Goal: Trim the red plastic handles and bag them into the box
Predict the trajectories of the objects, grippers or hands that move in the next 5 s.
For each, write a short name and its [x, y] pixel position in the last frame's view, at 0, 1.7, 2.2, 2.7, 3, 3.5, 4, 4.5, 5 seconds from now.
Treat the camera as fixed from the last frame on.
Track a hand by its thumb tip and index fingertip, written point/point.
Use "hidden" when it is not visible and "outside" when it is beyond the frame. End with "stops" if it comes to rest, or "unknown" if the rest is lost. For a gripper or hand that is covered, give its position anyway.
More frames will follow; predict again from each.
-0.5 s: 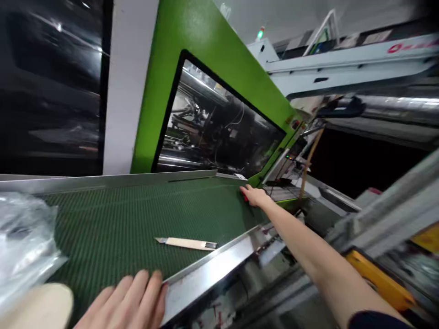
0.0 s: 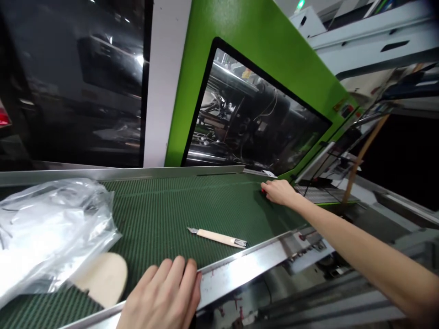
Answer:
craft knife with cream handle: [217, 238] [224, 231] [216, 275] outside outside outside outside outside hidden
right hand: [266, 194]/[266, 188] [209, 229]/[213, 222] unknown

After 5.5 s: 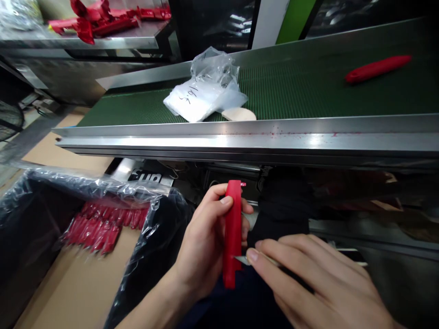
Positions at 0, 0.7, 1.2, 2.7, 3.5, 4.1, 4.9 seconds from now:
craft knife with cream handle: [274, 261] [271, 231] [314, 212] [322, 202] [312, 216] [310, 218] [309, 221]
red plastic handle: [233, 234] [230, 239] [237, 249] [241, 269] [235, 270] [236, 273] [240, 276]
left hand: [233, 199]/[239, 196] [258, 215]/[240, 209] [271, 226]/[255, 217] [256, 254]/[273, 241] [242, 221]/[270, 230] [239, 224]/[264, 236] [239, 227]/[264, 240]
right hand: [277, 277]/[251, 262] [293, 241]/[272, 231] [300, 226]/[275, 207] [306, 220]/[292, 199] [293, 230]/[269, 220] unknown

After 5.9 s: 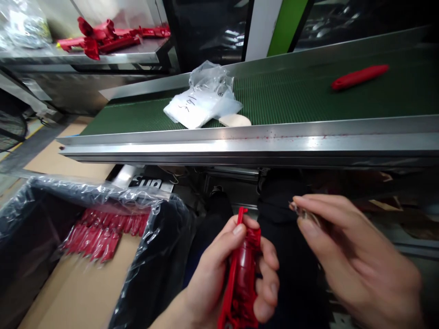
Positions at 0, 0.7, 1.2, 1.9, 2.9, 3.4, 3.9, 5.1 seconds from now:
craft knife with cream handle: [307, 215] [375, 230] [433, 168] outside [398, 67] outside hidden [310, 299]
red plastic handle: [241, 274] [278, 185] [298, 151] [298, 123] [279, 108] stops
red plastic handle: [359, 77] [359, 77] [359, 77] [359, 77] hidden [438, 52] [381, 163] [237, 244]
left hand: [237, 221]/[256, 227] [247, 165]/[255, 155] [270, 134]/[274, 132] [285, 100]/[279, 105] unknown
right hand: [303, 228]/[293, 208] [321, 214]/[320, 191] [363, 158]/[362, 134] [374, 103]/[365, 94] [338, 87]/[345, 77] [433, 66]/[436, 50] unknown

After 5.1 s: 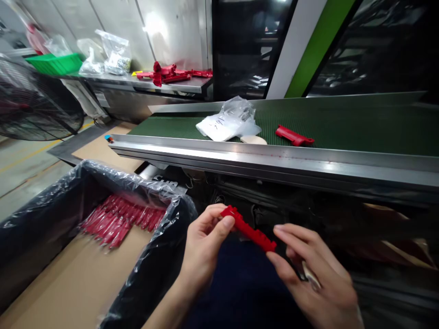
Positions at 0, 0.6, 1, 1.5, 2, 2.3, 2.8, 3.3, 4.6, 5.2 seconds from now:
craft knife with cream handle: [307, 272] [322, 280] [282, 190] [257, 163] [252, 168] [269, 167] [265, 191] [274, 167] [279, 163] [283, 158]
red plastic handle: [248, 229] [262, 230] [246, 229] [243, 207] [240, 210] [238, 211] [230, 196] [240, 209] [241, 209] [250, 208]
left hand: [232, 218]/[234, 216] [251, 207]/[255, 205] [241, 199]/[248, 197] [242, 185]/[247, 187] [241, 189]/[249, 193] [237, 187]/[244, 188] [226, 168]/[232, 166] [256, 192]/[246, 188] [247, 201]/[255, 193] [254, 211]/[263, 207]
right hand: [274, 256]/[273, 235] [272, 274]/[278, 246] [276, 213]/[270, 189] [276, 189]/[256, 174] [275, 190]/[252, 178] [271, 195]/[249, 188] [272, 216]/[251, 219] [279, 195]/[261, 180] [278, 195]/[257, 185] [286, 187]/[270, 172]

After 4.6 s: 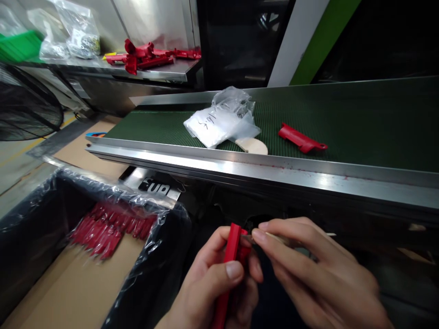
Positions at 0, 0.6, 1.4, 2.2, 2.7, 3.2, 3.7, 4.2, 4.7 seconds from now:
craft knife with cream handle: [288, 239] [294, 217] [291, 231] [277, 274] [270, 282] [268, 281] [366, 164] [356, 152] [356, 152]
red plastic handle: [230, 279] [241, 293] [222, 305] [215, 250] [219, 241] [219, 239] [200, 230] [202, 205] [207, 197]
left hand: [238, 262]/[250, 251] [246, 307]/[261, 283] [229, 264]/[269, 303] [206, 215]/[228, 209] [206, 205]/[225, 198] [205, 204]/[225, 196] [193, 199]/[204, 190] [193, 183]/[190, 179] [184, 201]/[186, 188]
right hand: [282, 253]/[253, 241] [292, 236]/[271, 219] [279, 248]/[254, 246] [284, 290]/[254, 282] [262, 298]/[233, 288] [259, 293]/[232, 286] [332, 168]/[315, 154] [254, 246]/[241, 222] [241, 213]/[235, 204]

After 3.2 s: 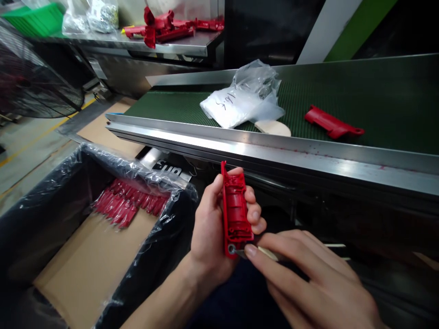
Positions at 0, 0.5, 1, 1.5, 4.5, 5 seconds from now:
craft knife with cream handle: [283, 255] [410, 149] [405, 139] stops
red plastic handle: [236, 211] [216, 203] [220, 178] [224, 172] hidden hidden
small clear plastic bag: hidden hidden hidden hidden [249, 93] [268, 109]
left hand: [223, 177]/[244, 171] [211, 172]/[221, 166] [212, 156]/[208, 152] [201, 175]/[202, 164] unknown
right hand: [273, 264]/[246, 254] [369, 150]/[352, 133] [273, 219]/[263, 193] [260, 189]/[254, 180] [246, 84]/[247, 82] [263, 84]/[265, 78]

